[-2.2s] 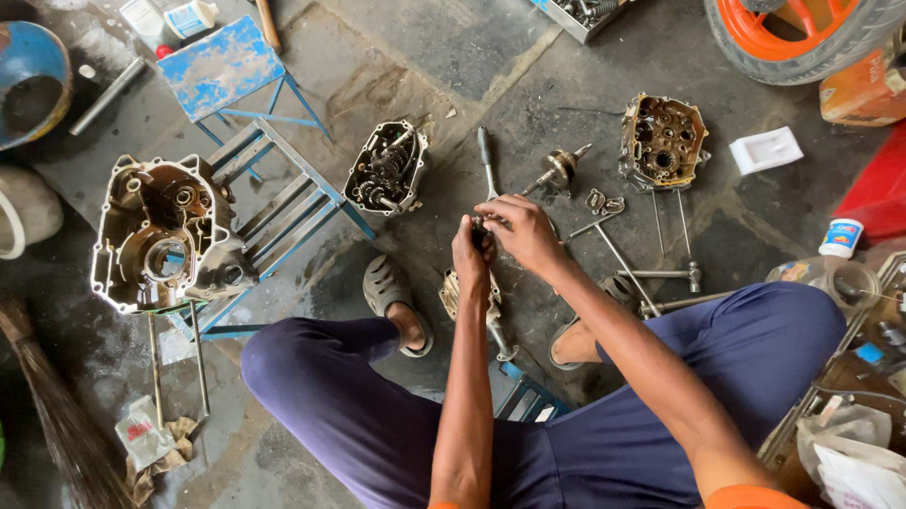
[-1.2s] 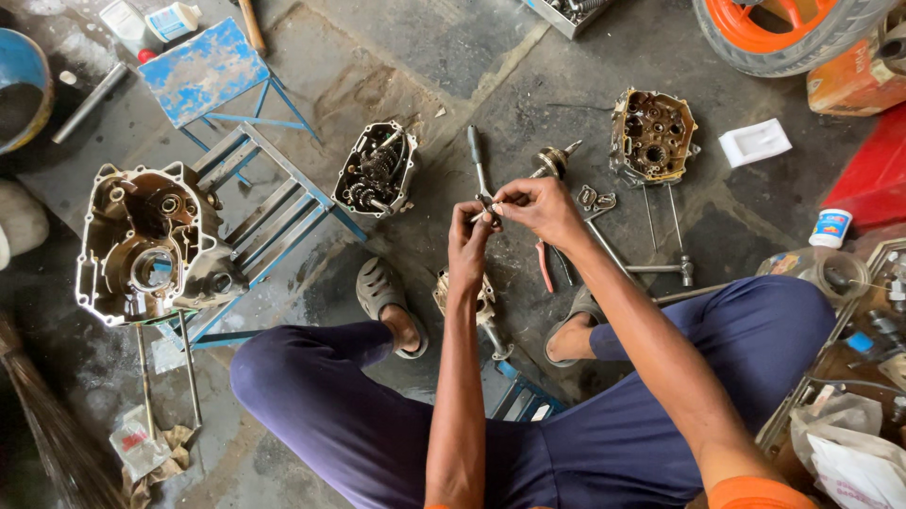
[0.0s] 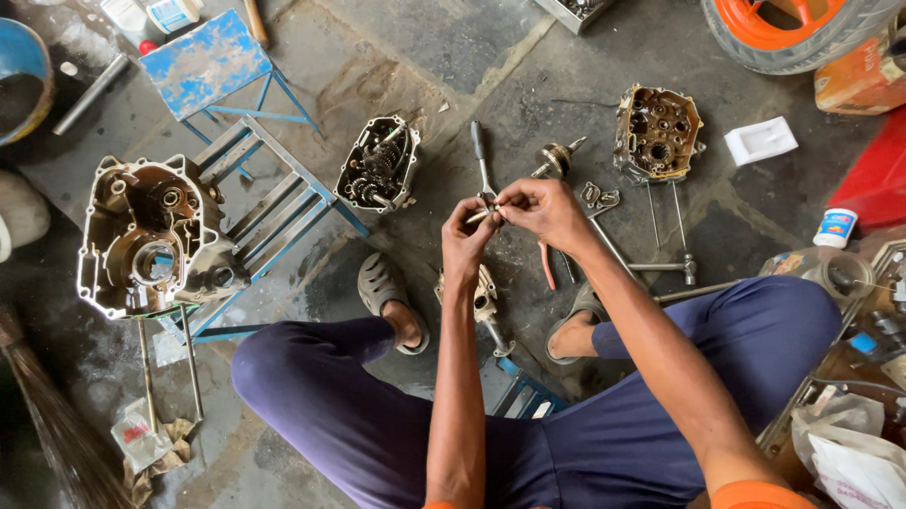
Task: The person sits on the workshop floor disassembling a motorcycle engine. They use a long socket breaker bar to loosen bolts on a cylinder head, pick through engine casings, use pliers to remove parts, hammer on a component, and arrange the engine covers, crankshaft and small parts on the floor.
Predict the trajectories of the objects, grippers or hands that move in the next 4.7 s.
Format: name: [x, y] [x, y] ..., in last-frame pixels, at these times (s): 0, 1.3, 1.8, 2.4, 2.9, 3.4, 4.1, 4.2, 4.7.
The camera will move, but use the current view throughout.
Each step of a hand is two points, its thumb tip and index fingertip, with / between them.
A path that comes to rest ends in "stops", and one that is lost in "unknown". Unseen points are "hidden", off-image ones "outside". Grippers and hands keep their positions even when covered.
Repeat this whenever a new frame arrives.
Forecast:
small dark metal engine part with pin: [488, 211] [495, 209] [495, 209] [497, 209] [476, 222] [393, 124] hidden hidden hidden
left hand: [495, 215]/[490, 206] [496, 219]/[489, 197] [493, 218]/[490, 203] [497, 221]/[492, 206] [474, 236]/[465, 222] [441, 236]/[430, 235] [438, 217]/[426, 213] [407, 218]/[397, 212] [512, 109]/[490, 90]
right hand: [504, 210]/[498, 201] [512, 209]/[507, 199] [513, 209]/[508, 198] [508, 212]/[506, 202] [467, 229]/[470, 226] [381, 124]/[384, 116] [521, 134]/[522, 104] [600, 149]/[607, 118] [692, 197]/[707, 166]

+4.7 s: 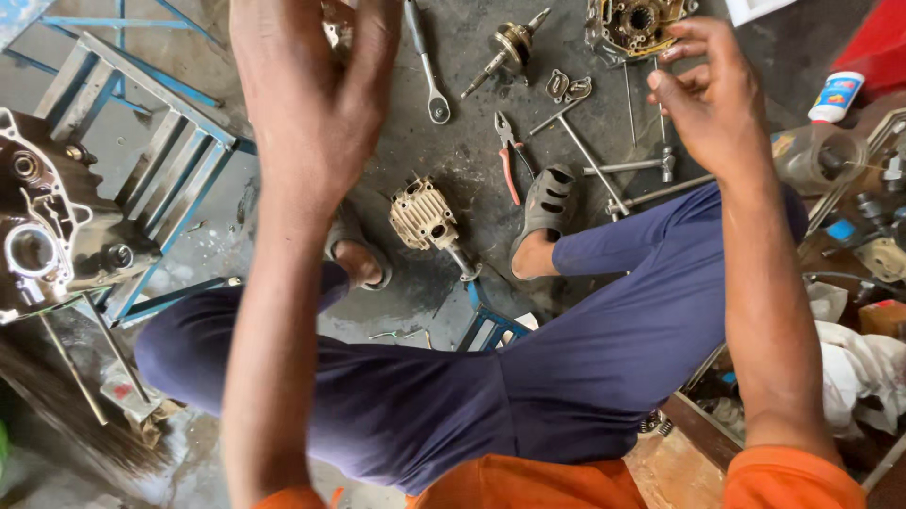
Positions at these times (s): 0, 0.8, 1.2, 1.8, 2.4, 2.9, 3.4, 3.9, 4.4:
left hand: outside [324, 137]/[310, 101] [361, 181]/[353, 144] [390, 174]/[381, 144] [404, 175]/[397, 152] [396, 180]/[394, 154] [374, 190]/[382, 148] unknown
right hand: [658, 84]/[678, 39] [589, 99]/[602, 54] [576, 102]/[582, 61] [482, 117]/[481, 80] [444, 127]/[443, 93] [451, 118]/[452, 82] [435, 121]/[439, 87] [410, 116]/[419, 83] [397, 114]/[399, 74]

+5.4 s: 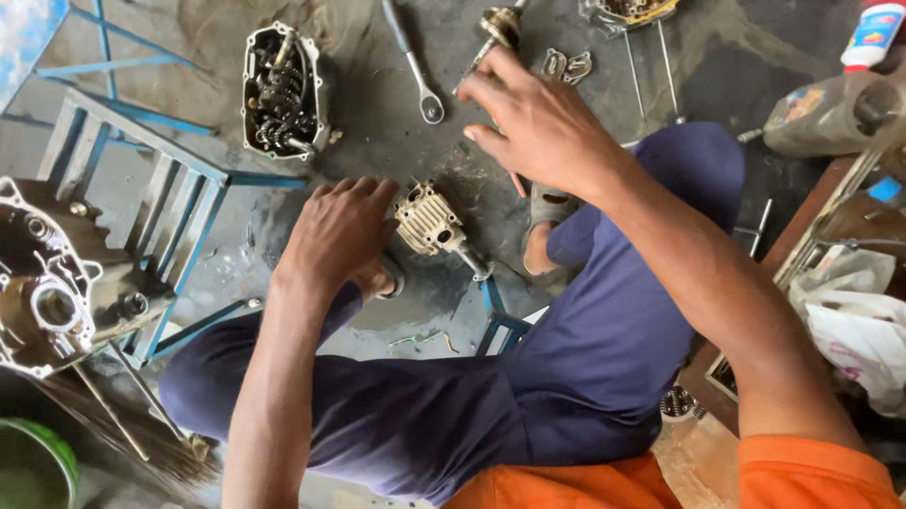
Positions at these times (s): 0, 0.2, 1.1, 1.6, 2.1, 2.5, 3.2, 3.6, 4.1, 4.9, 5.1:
finned cylinder head with intake pipe: [428, 221] [428, 221] [414, 212] [427, 163] [481, 186] [477, 204] hidden hidden hidden [510, 220] [497, 240]
dirty brown rag: [195, 452] [195, 452] [195, 452] [195, 452] [195, 452] [195, 452] [195, 452] [197, 417] [157, 470] [269, 380] [231, 430]
left hand: [392, 222]/[386, 197] [375, 220]/[369, 191] [227, 183]/[204, 152] [266, 169]/[237, 142] [300, 91]/[297, 72] [174, 286]/[146, 266] [238, 404]/[232, 401] [242, 395]/[228, 390] [218, 485]/outside [280, 375]/[271, 374] [242, 445]/[246, 450]
right hand: [462, 135]/[464, 97] [474, 144]/[477, 114] [441, 244]/[455, 237] [464, 210]/[474, 213] [543, 250]/[555, 249] [536, 253]/[546, 247] unknown

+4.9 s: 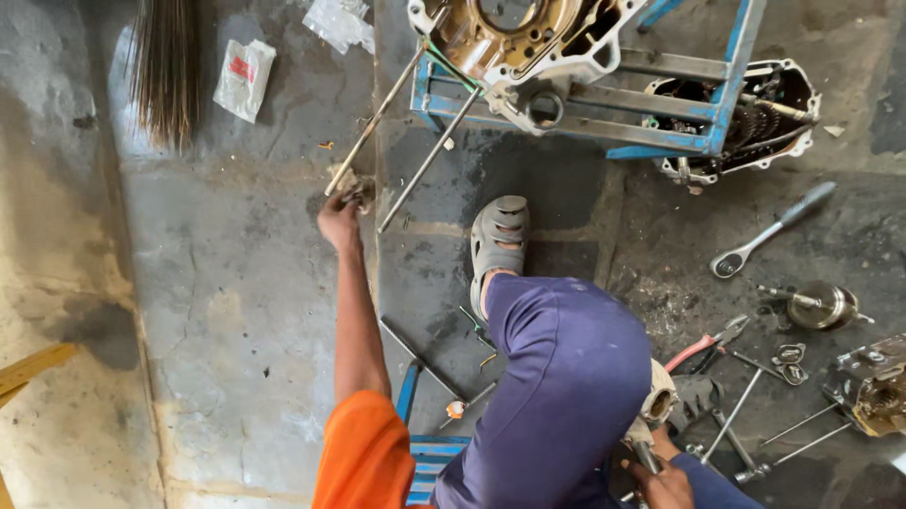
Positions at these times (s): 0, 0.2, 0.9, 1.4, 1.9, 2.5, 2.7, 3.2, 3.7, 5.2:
finned cylinder head with intake pipe: [657, 394] [631, 388] [677, 408] [694, 456] [696, 381] [659, 300] [671, 304] [677, 317] stops
dirty brown rag: [354, 191] [310, 204] [803, 315] [659, 291] [655, 291] hidden hidden hidden hidden hidden
left hand: [357, 194]/[349, 179] [291, 220]/[288, 228] [839, 273]/[853, 270] [675, 267]/[666, 283] [649, 237]/[646, 234] [685, 219]/[685, 213] [736, 239]/[737, 234] outside outside [646, 190]/[657, 155]
right hand: [629, 457]/[630, 450] [620, 457]/[621, 455] [624, 467]/[627, 468] [621, 494]/[621, 499] [650, 439]/[662, 435] [622, 330]/[637, 340] [628, 344]/[650, 346] outside outside outside

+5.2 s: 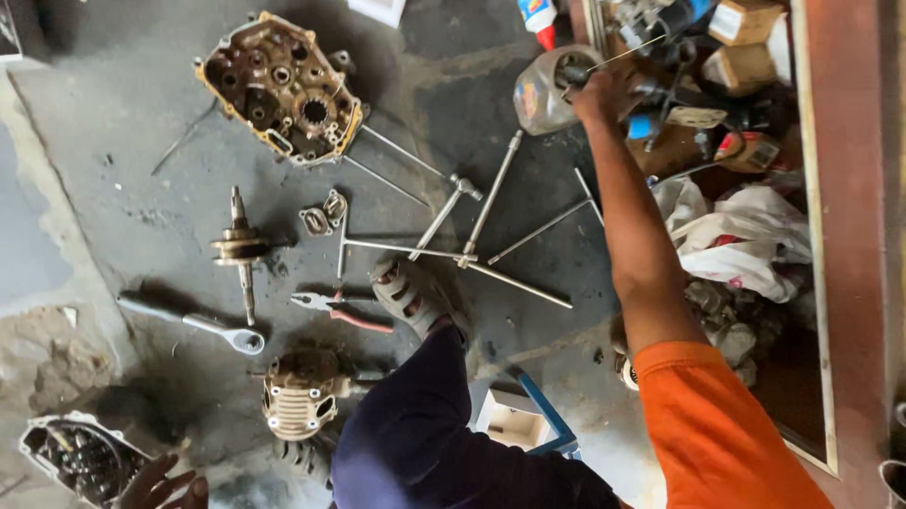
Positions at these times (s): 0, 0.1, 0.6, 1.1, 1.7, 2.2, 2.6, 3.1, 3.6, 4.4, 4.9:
steel ball-peen hammer: [442, 216] [442, 216] [442, 216] [453, 211] [447, 216] [440, 221] [434, 226] [368, 287] [299, 338] [233, 382] [209, 352]
long tubular hex socket: hidden hidden [482, 186] [223, 373] [223, 445] [206, 454] [235, 411] [281, 387] [286, 382] [290, 374] [273, 401]
left hand: [201, 483]/[170, 472] [208, 479]/[175, 464] [310, 348]/[279, 307] [240, 355]/[232, 349] [227, 431]/[220, 422] [211, 441]/[199, 437] [246, 401]/[237, 396] [289, 385]/[272, 380] [295, 382]/[275, 377] [299, 378]/[280, 372] [279, 392]/[275, 386]
right hand: [562, 90]/[613, 59] [562, 90]/[607, 58] [495, 192]/[511, 176] [444, 190]/[458, 208] [486, 184]/[493, 191] [471, 229]/[479, 231] [433, 230]/[449, 234] [361, 287]/[374, 283] [308, 340]/[326, 334] [252, 380]/[268, 358] [226, 363]/[257, 341]

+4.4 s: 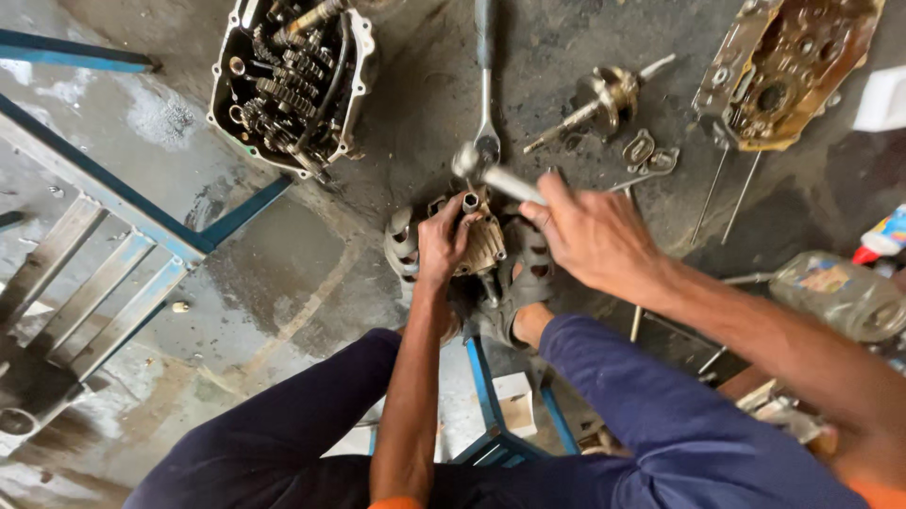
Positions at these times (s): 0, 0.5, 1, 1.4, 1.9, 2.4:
steel ball-peen hammer: [510, 184] [602, 173] [503, 210] [513, 206] [573, 169] [613, 250]
long tubular hex socket: [470, 204] [440, 205] [461, 210] [458, 200] [433, 194] [378, 183]
left hand: [470, 215]/[466, 192] [458, 209]/[454, 198] [461, 221]/[464, 198] [465, 214]/[464, 200] [439, 200]/[443, 190] [389, 185]/[375, 174]
right hand: [534, 209]/[555, 208] [613, 204]/[622, 211] [522, 228]/[543, 222] [531, 227]/[554, 221] [585, 201]/[604, 197] [608, 265]/[620, 264]

